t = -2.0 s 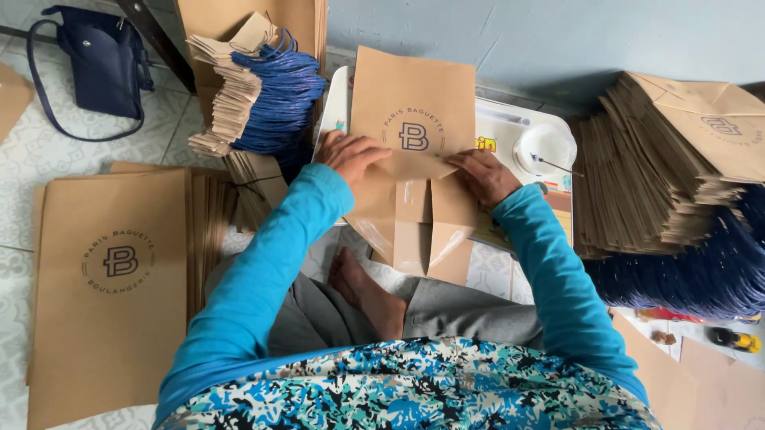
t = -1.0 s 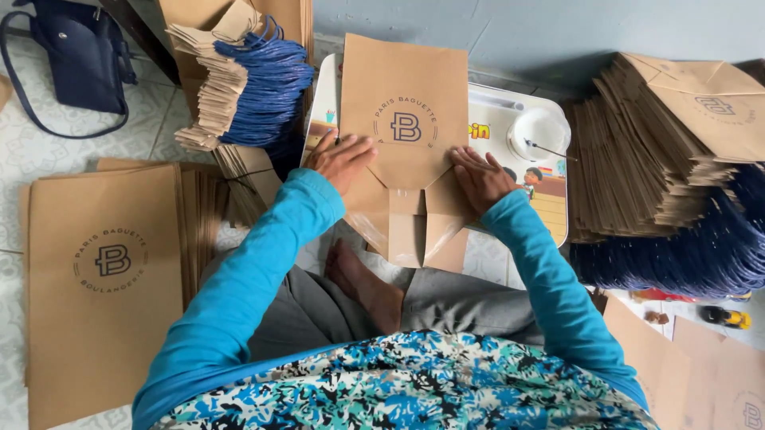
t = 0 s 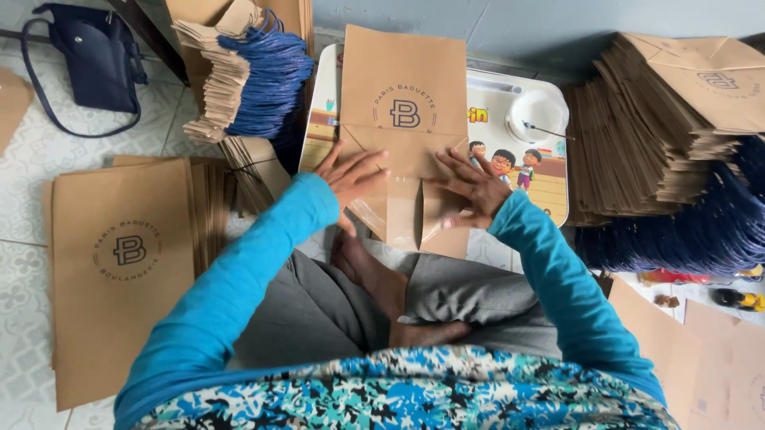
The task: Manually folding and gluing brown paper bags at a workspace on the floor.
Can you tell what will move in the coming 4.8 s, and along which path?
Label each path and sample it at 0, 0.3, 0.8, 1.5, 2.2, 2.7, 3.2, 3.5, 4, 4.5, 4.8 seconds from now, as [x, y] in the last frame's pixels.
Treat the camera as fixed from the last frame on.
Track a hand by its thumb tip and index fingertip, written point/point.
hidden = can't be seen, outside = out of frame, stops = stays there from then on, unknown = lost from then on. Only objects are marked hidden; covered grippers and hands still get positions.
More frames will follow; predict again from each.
brown paper bag with blue logo: [404, 127] [410, 120] [412, 111] [413, 110] [412, 112] [411, 114] [411, 112] [408, 114] [411, 110] [408, 103] [408, 101]
left hand: [347, 225]/[390, 170] [368, 200]/[388, 172] [389, 184]/[384, 162] [396, 173]/[398, 140] [388, 175]/[391, 150] [396, 188]/[390, 152] [407, 182]/[399, 148] [407, 183]/[398, 150] [382, 208]/[377, 179] [379, 203]/[370, 178] [391, 177]/[379, 164]
right hand: [440, 227]/[429, 176] [441, 218]/[449, 186] [441, 191]/[451, 178] [443, 169]/[437, 148] [454, 214]/[463, 193] [456, 205]/[454, 193] [457, 204]/[462, 189] [458, 203]/[466, 191] [456, 203]/[457, 189] [456, 197]/[467, 169] [458, 186]/[467, 164]

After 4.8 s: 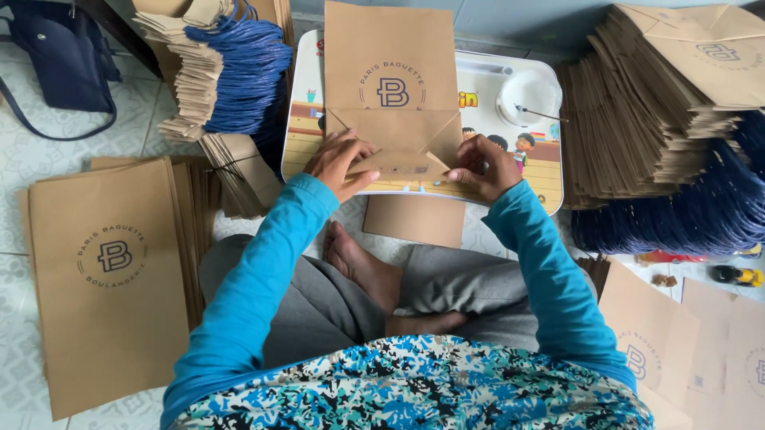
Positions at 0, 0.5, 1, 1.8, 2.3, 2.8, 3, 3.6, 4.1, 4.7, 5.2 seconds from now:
left hand: [378, 173]/[366, 159] [378, 153]/[366, 135] [381, 153]/[379, 129] [376, 156]/[372, 129] [377, 157]/[374, 130] [378, 158]/[374, 131] [379, 158]/[374, 130] [367, 162]/[367, 132] [338, 170]/[357, 145] [378, 160]/[376, 133] [351, 197]/[339, 169]
right hand: [447, 179]/[456, 156] [447, 160]/[448, 160] [440, 159]/[436, 152] [425, 151]/[411, 129] [453, 180]/[451, 165] [428, 180]/[431, 149] [400, 163]/[407, 126] [381, 163]/[393, 117] [379, 164]/[383, 123] stops

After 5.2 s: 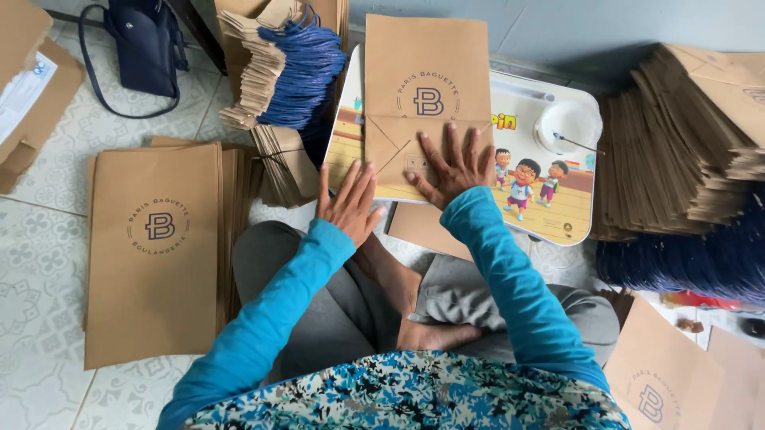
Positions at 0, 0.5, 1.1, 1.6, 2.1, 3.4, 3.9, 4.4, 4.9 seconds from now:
brown paper bag with blue logo: [428, 105] [434, 101] [426, 104] [424, 101] [425, 97] [424, 166] [672, 345] [640, 367] [641, 357]
left hand: [382, 203]/[373, 175] [413, 170]/[416, 142] [409, 172]/[409, 143] [413, 172]/[410, 139] [418, 167]/[413, 137] [383, 237]/[369, 218] [581, 355]/[577, 329] [582, 405]/[589, 362] [588, 400]/[597, 355]
right hand: [410, 175]/[422, 132] [417, 183]/[440, 135] [487, 178]/[504, 144] [461, 129]/[497, 100] [489, 109]/[492, 111] [475, 216]/[525, 174] [668, 400]/[752, 409] [640, 406]/[673, 406] [654, 392]/[698, 392]

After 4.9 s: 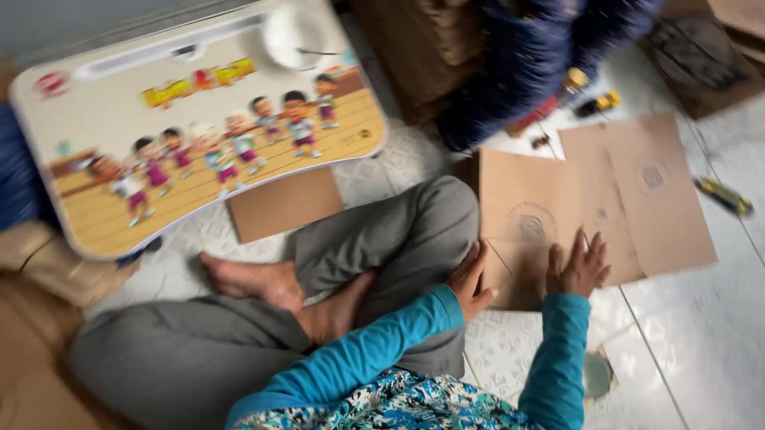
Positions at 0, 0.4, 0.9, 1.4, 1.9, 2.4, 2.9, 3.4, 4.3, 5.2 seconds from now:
brown paper bag with blue logo: outside outside outside outside outside [153, 193] [150, 219] [173, 212] [178, 192] [155, 212]
left hand: [490, 289]/[483, 246] [201, 277]/[190, 262] outside outside outside [194, 316]/[46, 215] [234, 297]/[74, 224] [130, 297]/[83, 301] [166, 263]/[128, 223] [130, 262]/[125, 263]
right hand: [547, 246]/[577, 227] [303, 266]/[313, 271] [83, 384]/[37, 411] [122, 366]/[121, 363] outside [238, 288]/[245, 235] [201, 355]/[69, 258] [254, 216]/[215, 204] [270, 198]/[187, 157] [238, 238]/[216, 228]

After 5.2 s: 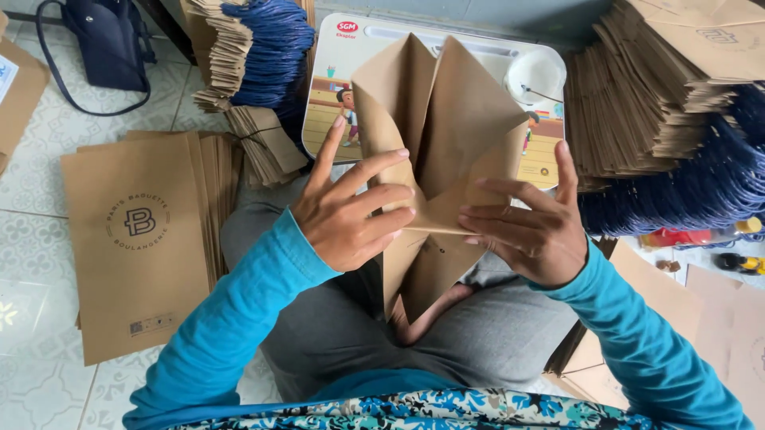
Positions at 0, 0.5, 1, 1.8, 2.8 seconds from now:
brown paper bag with blue logo: [436, 185] [450, 187] [447, 197] [451, 178] [447, 238]
left hand: [404, 213]/[404, 213] [424, 214]/[421, 218] [442, 215]/[447, 216] [452, 233]/[454, 234] [442, 185]/[439, 177]
right hand: [470, 231]/[463, 216] [447, 230]/[447, 219] [475, 246]/[472, 221] [492, 238]/[495, 211] [496, 288]/[502, 228]

